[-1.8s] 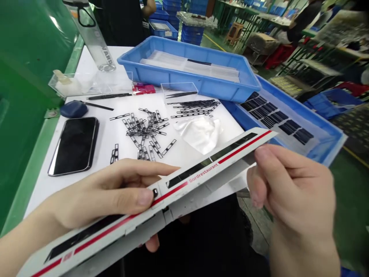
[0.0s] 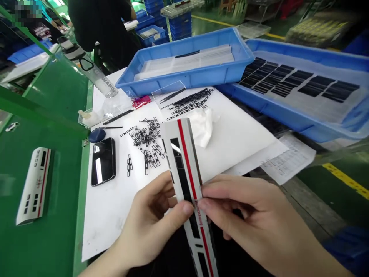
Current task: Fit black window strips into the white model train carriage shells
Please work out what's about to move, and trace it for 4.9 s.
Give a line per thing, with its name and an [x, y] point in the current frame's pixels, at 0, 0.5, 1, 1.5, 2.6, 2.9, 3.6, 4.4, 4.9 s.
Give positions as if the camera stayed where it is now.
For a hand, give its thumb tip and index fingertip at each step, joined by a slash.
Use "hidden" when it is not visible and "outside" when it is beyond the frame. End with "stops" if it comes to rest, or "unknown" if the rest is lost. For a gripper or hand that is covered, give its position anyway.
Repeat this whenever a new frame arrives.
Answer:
white model train carriage shell: [197, 235] [216, 235] [222, 233] [222, 239] [227, 235] [225, 231] [220, 242] [221, 231] [216, 220]
left hand: [194, 201]/[199, 182] [195, 204]/[199, 186] [192, 212]/[198, 195] [190, 208]/[194, 188] [188, 199]/[191, 183] [193, 201]/[196, 188] [177, 180]/[181, 179] [196, 203]/[194, 179] [197, 208]/[187, 172]
right hand: [198, 202]/[198, 220] [203, 211]/[205, 233] [209, 220]/[200, 232] [211, 222]/[211, 239] [206, 224]/[212, 241] [204, 233]/[203, 243] [202, 235]/[192, 230] [203, 209]/[188, 193] [203, 203]/[188, 187]

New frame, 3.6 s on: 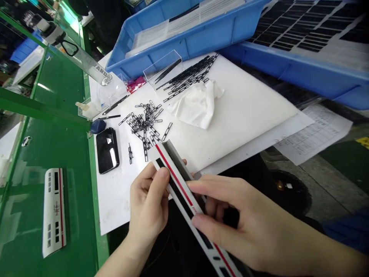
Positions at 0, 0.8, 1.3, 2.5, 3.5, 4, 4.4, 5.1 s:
white model train carriage shell: [208, 240] [211, 226] [206, 212] [190, 215] outside [25, 255] outside outside
white model train carriage shell: [54, 212] [54, 212] [54, 212] [54, 212] [54, 212] [54, 212] hidden [175, 179]
left hand: [168, 167]/[176, 165] [192, 190]/[190, 164] [194, 194]/[182, 158] [184, 212]/[202, 181] outside [35, 264]/[25, 266] [50, 267]/[38, 261] [138, 198]/[156, 174]
right hand: [197, 222]/[186, 218] [198, 196]/[183, 180] [199, 191]/[182, 174] [217, 166]/[211, 166] unknown

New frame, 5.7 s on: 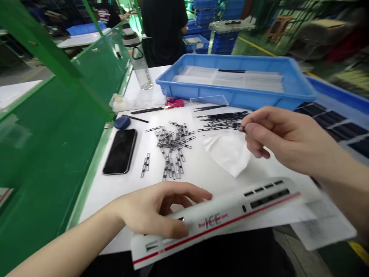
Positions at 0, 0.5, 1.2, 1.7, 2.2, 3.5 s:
white model train carriage shell: [218, 218] [220, 199] [216, 191] [219, 192] [222, 190] [241, 154]
black window frame strip with clear panes: [224, 129] [204, 202] [192, 218] [196, 220] [192, 213] [208, 194]
left hand: [186, 243]/[209, 200] [169, 227]/[209, 185] [179, 234]/[214, 187] [184, 234]/[217, 187] [189, 231]/[218, 189] [206, 213]/[214, 175]
right hand: [243, 127]/[240, 135] [225, 194]/[224, 195] [205, 209]/[202, 214] [207, 209]/[204, 206] [206, 201]/[206, 196] [208, 193]/[209, 175]

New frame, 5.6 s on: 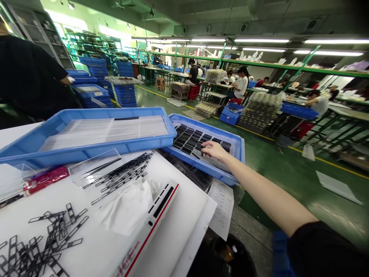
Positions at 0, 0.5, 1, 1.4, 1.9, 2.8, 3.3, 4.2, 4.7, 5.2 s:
white model train carriage shell: hidden hidden [131, 265] [126, 272] [120, 276] [113, 257] [111, 258] [127, 237] [111, 235] [122, 233]
right hand: [197, 147]/[198, 146] outside outside outside outside outside outside outside outside outside

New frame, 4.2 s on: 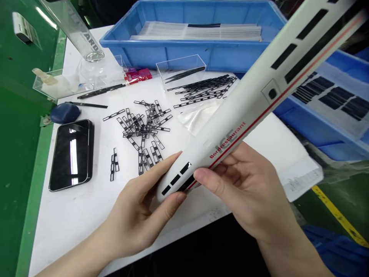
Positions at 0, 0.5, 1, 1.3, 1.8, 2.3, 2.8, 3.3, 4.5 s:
white model train carriage shell: [245, 119] [224, 111] [237, 115] [236, 116] [225, 108] [213, 107] [210, 106] [209, 107] [205, 115]
solid black window strip: [188, 183] [182, 175] [186, 178] [186, 179] [182, 173] [185, 168] [189, 171] [187, 170] [185, 167]
left hand: [178, 196]/[182, 154] [181, 188]/[183, 152] [180, 195]/[183, 151] [178, 197]/[181, 153] [181, 191]/[186, 152] [185, 207]/[188, 154] [186, 201]/[184, 147] [186, 201]/[185, 148] [185, 217]/[185, 149]
right hand: [192, 178]/[195, 149] [186, 163]/[189, 144] [188, 180]/[191, 144] [188, 182]/[191, 148] [186, 166]/[188, 151] [202, 165]/[204, 137] [201, 162]/[196, 156] [200, 156]/[197, 153] [188, 162]/[191, 154]

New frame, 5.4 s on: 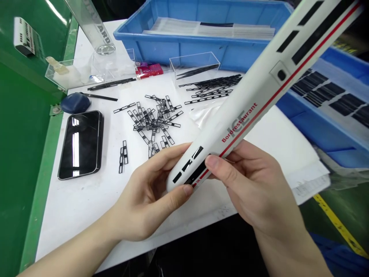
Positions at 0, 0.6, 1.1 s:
white model train carriage shell: [255, 104] [239, 102] [233, 102]
solid black window strip: [197, 173] [193, 166] [194, 163]
left hand: [196, 194]/[201, 149] [197, 185]/[197, 143] [197, 180]/[196, 144]
right hand: [205, 164]/[202, 149] [193, 165]/[196, 146] [190, 171]/[191, 137]

